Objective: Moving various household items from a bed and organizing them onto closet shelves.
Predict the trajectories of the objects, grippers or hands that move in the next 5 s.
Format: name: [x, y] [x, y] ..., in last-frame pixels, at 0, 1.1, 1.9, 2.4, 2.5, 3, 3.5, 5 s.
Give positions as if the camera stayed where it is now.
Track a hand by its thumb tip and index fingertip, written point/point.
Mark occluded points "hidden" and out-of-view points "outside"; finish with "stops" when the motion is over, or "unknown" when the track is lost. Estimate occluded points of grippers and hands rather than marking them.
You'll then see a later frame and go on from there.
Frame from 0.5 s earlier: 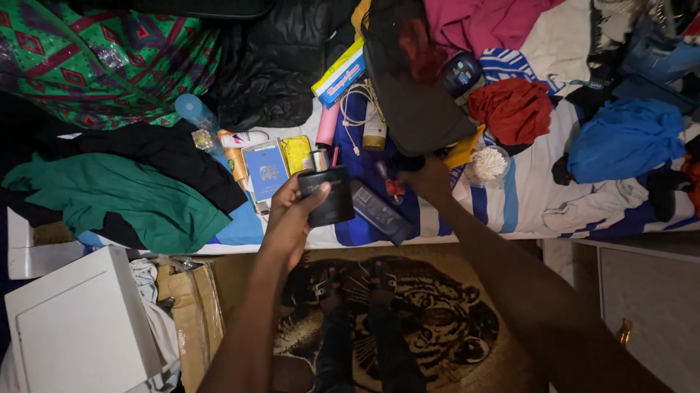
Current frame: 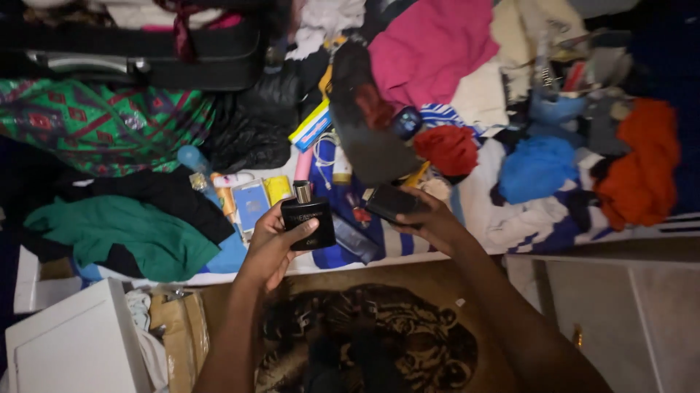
black perfume bottle with metallic cap: [307, 223] outside hidden hidden hidden hidden hidden hidden
black cologne bottle with wide black cap: [393, 204] outside hidden hidden hidden hidden hidden hidden
left hand: [316, 227]/[309, 209] outside unknown
right hand: [395, 222]/[399, 191] outside unknown

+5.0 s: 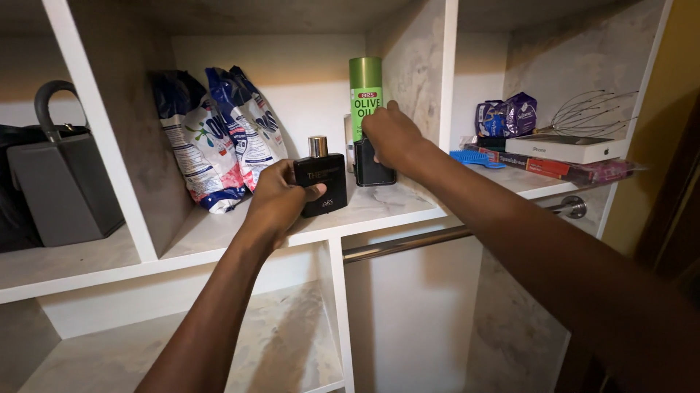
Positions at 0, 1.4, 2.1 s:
black perfume bottle with metallic cap: [320, 182] [377, 157] [379, 157]
black cologne bottle with wide black cap: [375, 160] [369, 141] [369, 141]
left hand: [329, 188]/[319, 170] [371, 176]/[357, 160] [358, 171]/[360, 169]
right hand: [381, 157]/[378, 138] [394, 177]/[379, 154] [400, 184]/[379, 169]

